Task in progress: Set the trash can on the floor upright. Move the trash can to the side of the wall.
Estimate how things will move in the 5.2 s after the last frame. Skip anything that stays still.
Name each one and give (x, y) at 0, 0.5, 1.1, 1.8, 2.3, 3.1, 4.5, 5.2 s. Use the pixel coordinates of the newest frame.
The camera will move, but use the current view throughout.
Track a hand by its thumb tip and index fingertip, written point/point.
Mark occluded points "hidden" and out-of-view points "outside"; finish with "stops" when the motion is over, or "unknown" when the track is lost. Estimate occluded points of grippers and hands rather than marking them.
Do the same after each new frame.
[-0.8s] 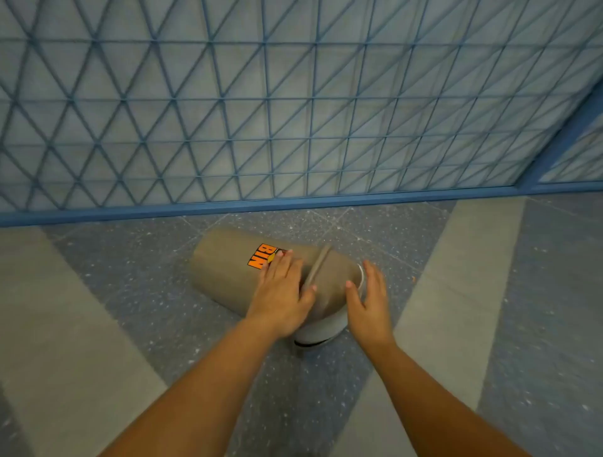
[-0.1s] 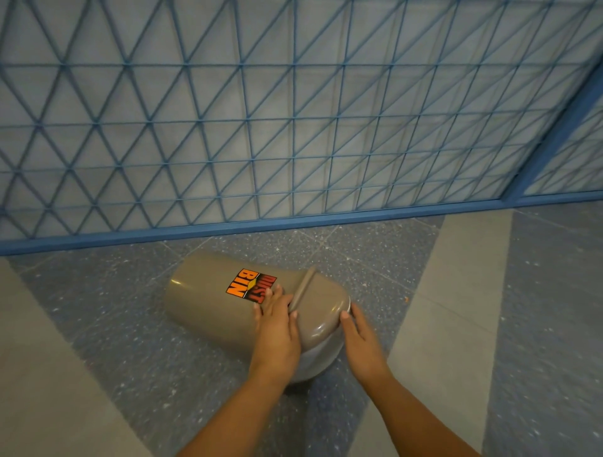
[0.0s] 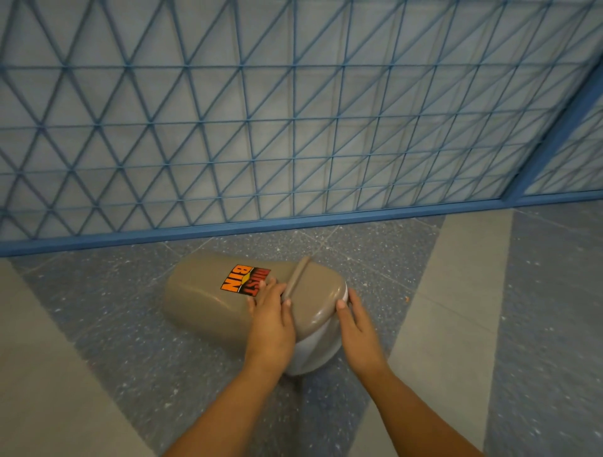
brown trash can with white swing lid: (262, 307) (260, 269) (206, 267) (194, 268) (200, 266) (240, 265) (245, 209) (246, 208)
left hand: (286, 298)/(286, 283) (207, 252)/(220, 243) (144, 266)/(158, 259) (133, 266)/(150, 259) (134, 290)/(149, 291) (182, 285)/(187, 284) (201, 211)/(205, 211) (201, 202)/(205, 205)
right hand: (338, 300)/(336, 283) (261, 228)/(274, 190) (163, 227)/(171, 191) (172, 203)/(175, 172) (263, 253)/(257, 256) (301, 259)/(292, 261) (293, 203)/(298, 197) (288, 209)/(292, 206)

